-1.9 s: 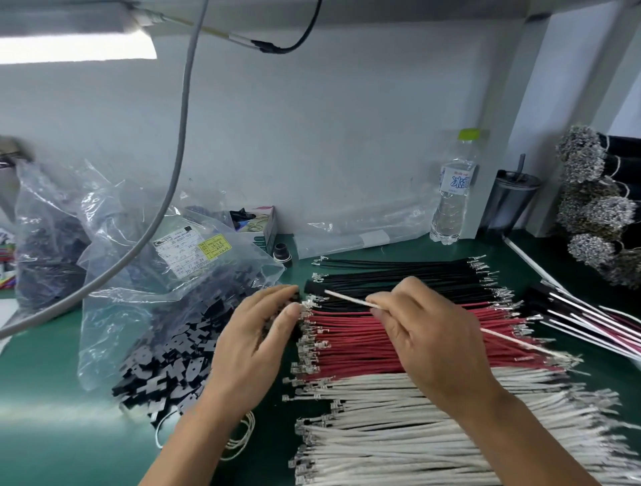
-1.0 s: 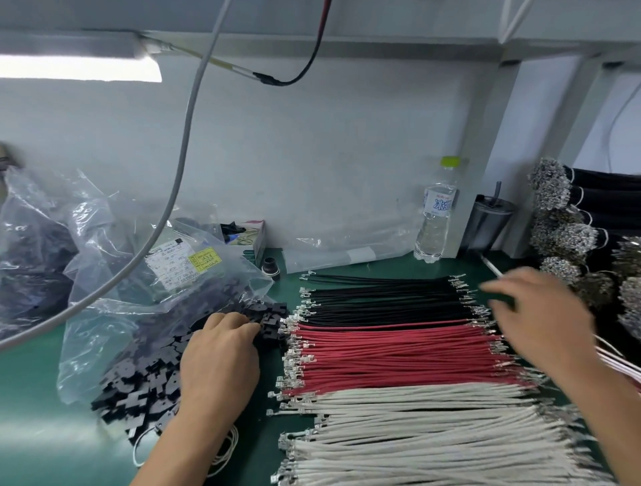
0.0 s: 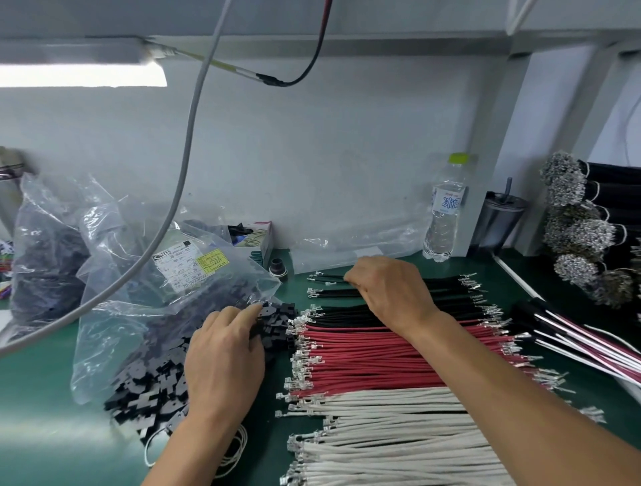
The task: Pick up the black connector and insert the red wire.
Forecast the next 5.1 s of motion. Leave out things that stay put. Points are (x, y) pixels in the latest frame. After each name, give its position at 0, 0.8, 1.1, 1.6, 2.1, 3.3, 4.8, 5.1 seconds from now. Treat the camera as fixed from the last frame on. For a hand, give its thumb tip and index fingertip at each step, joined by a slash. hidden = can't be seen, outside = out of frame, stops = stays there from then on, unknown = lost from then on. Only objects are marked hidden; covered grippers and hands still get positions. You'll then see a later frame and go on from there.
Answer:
black plastic connector: (256, 327) (310, 335) (306, 327) (314, 343) (316, 348) (294, 328) (316, 333) (316, 335)
black wire: (406, 280) (445, 339) (453, 346) (452, 343) (447, 351) (421, 327) (438, 329) (439, 329)
left hand: (250, 350)/(256, 316) (316, 349)/(313, 326) (310, 331)/(306, 323) (321, 358)/(320, 336) (327, 361)/(325, 339) (304, 335)/(301, 320) (308, 336)/(315, 329) (307, 336)/(315, 331)
right hand: (364, 276)/(351, 284) (369, 319)/(356, 311) (365, 324)/(353, 314) (364, 330)/(351, 322) (350, 343)/(342, 335) (333, 373)/(335, 367) (351, 328)/(347, 321) (357, 328)/(348, 324)

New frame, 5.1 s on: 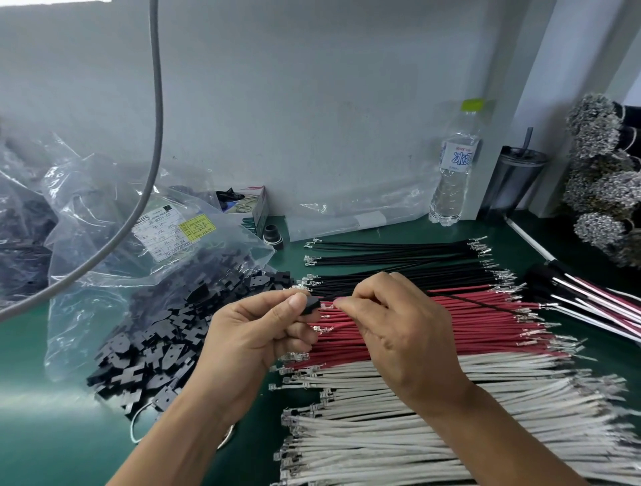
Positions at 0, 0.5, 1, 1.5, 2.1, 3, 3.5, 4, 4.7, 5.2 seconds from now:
black plastic connector: (311, 304) (309, 305) (305, 313) (313, 318) (305, 311) (302, 312) (303, 311) (311, 314) (311, 321) (311, 324)
red wire: (456, 316) (455, 315) (452, 320) (456, 324) (449, 305) (436, 307) hidden hidden hidden hidden
white wire: hidden hidden hidden hidden hidden (466, 375) (473, 344) (473, 336) (463, 331) (455, 331)
left hand: (300, 305)/(310, 300) (299, 298)/(311, 298) (300, 305)/(312, 308) (326, 330)/(326, 314) (318, 319)/(319, 309) (316, 323)/(316, 304) (318, 323)/(317, 304) (324, 328)/(325, 306) (327, 335)/(331, 314) (327, 334)/(330, 320)
right hand: (356, 296)/(346, 292) (358, 294)/(350, 287) (353, 302)/(344, 305) (347, 313)/(350, 311) (348, 350)/(354, 348) (353, 367)/(358, 379) (359, 319)/(354, 326) (361, 311)/(355, 303) (349, 316)/(348, 314) (348, 315)/(344, 311)

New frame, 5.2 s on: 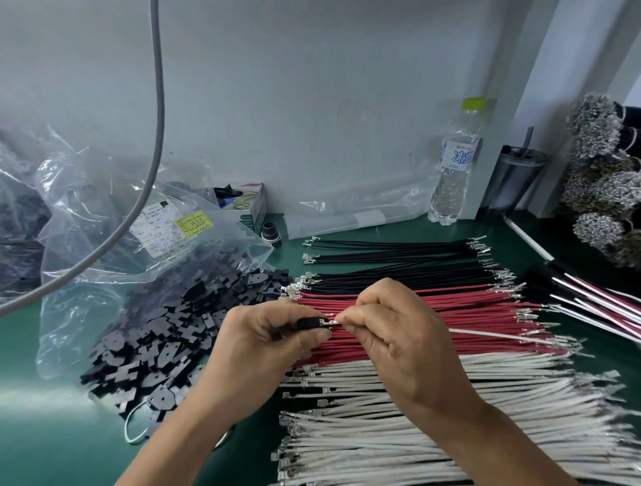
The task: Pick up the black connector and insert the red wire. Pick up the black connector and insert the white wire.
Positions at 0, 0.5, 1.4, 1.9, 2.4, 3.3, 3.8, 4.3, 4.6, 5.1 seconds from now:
black plastic connector: (309, 323) (311, 325) (304, 314) (408, 131) (541, 210) hidden hidden hidden hidden hidden
black wire: hidden hidden hidden (486, 236) outside hidden hidden hidden hidden hidden
red wire: hidden hidden hidden (483, 227) outside hidden hidden hidden hidden hidden
white wire: (456, 331) (453, 333) (461, 327) (486, 223) outside hidden hidden hidden hidden hidden
black plastic connector: hidden hidden hidden hidden hidden (267, 295) (266, 299) (267, 298) (294, 298) (308, 308)
black wire: hidden hidden hidden hidden hidden hidden hidden (409, 244) (458, 279) (453, 303)
left hand: (326, 333)/(329, 318) (329, 336)/(332, 320) (320, 325)/(317, 309) (249, 290)/(254, 279) (262, 328)/(269, 313) (266, 308)/(266, 284) (279, 309)/(275, 295) (276, 308)/(277, 291) (302, 311)/(294, 290) (315, 321)/(309, 300)
right hand: (348, 313)/(343, 310) (337, 320)/(336, 316) (342, 303)/(349, 306) (459, 222)/(452, 228) (617, 255)/(617, 262) (340, 270)/(335, 266) (347, 270)/(339, 259) (364, 245)/(351, 242) (370, 267)/(365, 267) (357, 291)/(358, 293)

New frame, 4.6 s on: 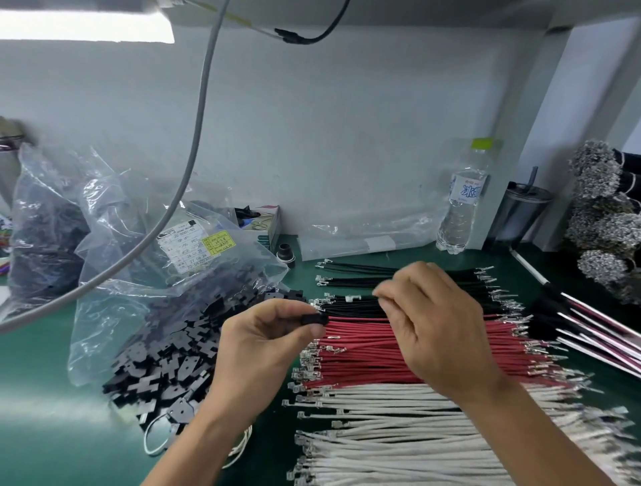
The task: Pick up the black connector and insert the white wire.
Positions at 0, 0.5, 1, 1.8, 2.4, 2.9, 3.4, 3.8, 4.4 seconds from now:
black plastic connector: (314, 320) (327, 329) (330, 331) (329, 342) (331, 335) (329, 332) (313, 323) (325, 322) (320, 323)
black wire: (471, 309) (466, 332) (464, 338) (465, 342) (467, 345) (468, 342) (452, 334) (463, 331) hidden
left hand: (320, 332)/(314, 312) (334, 342)/(327, 322) (330, 338)/(332, 317) (336, 354)/(337, 333) (336, 346)/(333, 326) (330, 340)/(331, 320) (320, 327)/(322, 316) (321, 323)/(323, 318) (320, 320)/(321, 319)
right hand: (386, 293)/(381, 293) (373, 315)/(373, 317) (373, 321)/(372, 332) (365, 333)/(366, 341) (361, 325)/(365, 333) (362, 318)/(369, 320) (363, 336)/(366, 340) (365, 317)/(364, 313) (375, 326)/(366, 330)

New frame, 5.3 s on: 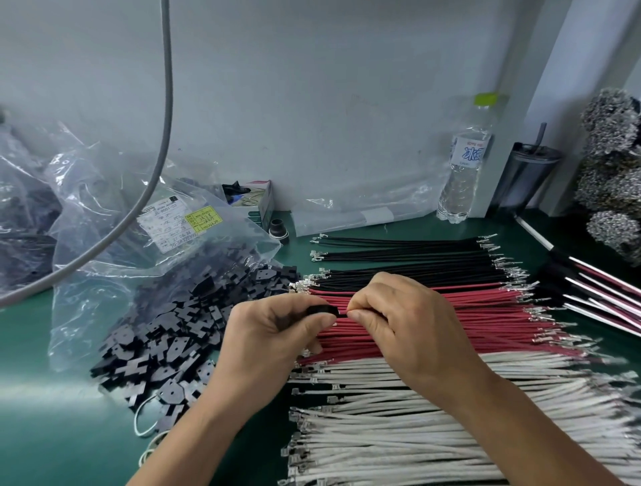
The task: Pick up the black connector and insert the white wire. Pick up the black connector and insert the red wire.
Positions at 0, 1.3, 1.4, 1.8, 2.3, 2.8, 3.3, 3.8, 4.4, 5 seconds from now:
black plastic connector: (322, 311) (321, 310) (320, 309) (319, 307) (318, 306) (329, 324) (332, 328) (317, 266) (322, 257) (553, 229)
red wire: (466, 323) (457, 324) (462, 324) hidden hidden hidden hidden (452, 313) (464, 309) (585, 291)
white wire: hidden (457, 387) (461, 356) (478, 332) (480, 326) (482, 343) (478, 353) (463, 313) (470, 309) outside
left hand: (330, 320)/(336, 304) (329, 317)/(330, 304) (328, 318)/(330, 302) (328, 318)/(328, 299) (328, 317)/(327, 300) (339, 337)/(342, 321) (343, 335)/(348, 328) (300, 287)/(303, 275) (266, 339)/(273, 305) (298, 326)/(289, 309)
right hand: (352, 307)/(357, 314) (345, 368)/(350, 376) (364, 338)/(362, 345) (380, 308)/(387, 319) (380, 316)/(387, 320) (363, 325)/(367, 331) (365, 324)/(369, 335) (395, 289)/(395, 289) (405, 286)/(401, 282) outside

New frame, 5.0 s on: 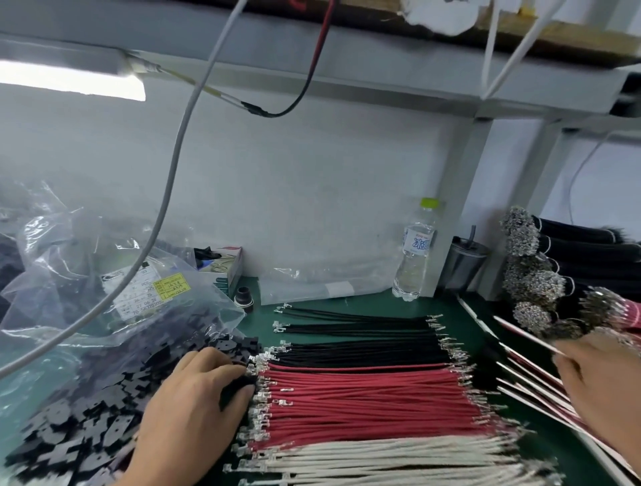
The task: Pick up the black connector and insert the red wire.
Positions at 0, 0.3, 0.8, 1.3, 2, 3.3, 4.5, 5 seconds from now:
red wire: (508, 377) (544, 371) hidden hidden hidden hidden hidden hidden
white wire: (581, 363) (553, 377) hidden hidden hidden hidden hidden hidden
black plastic connector: hidden (235, 386) (231, 386) (226, 357) (246, 366) (272, 389) (280, 399) (270, 380)
black wire: hidden hidden hidden hidden (379, 312) (411, 394) (409, 401) (412, 392)
left hand: (253, 403)/(246, 385) (258, 388)/(249, 372) (239, 406)/(237, 379) (225, 375)/(224, 357) (258, 372)/(265, 357) (281, 399)/(285, 382) (289, 407)/(292, 390) (276, 390)/(281, 362)
right hand: (568, 361)/(562, 357) (530, 368)/(524, 355) (326, 334)/(320, 321) (321, 339)/(318, 340) (348, 314)/(329, 306) (329, 384)/(321, 380) (307, 390)/(310, 393) (312, 378)/(313, 369)

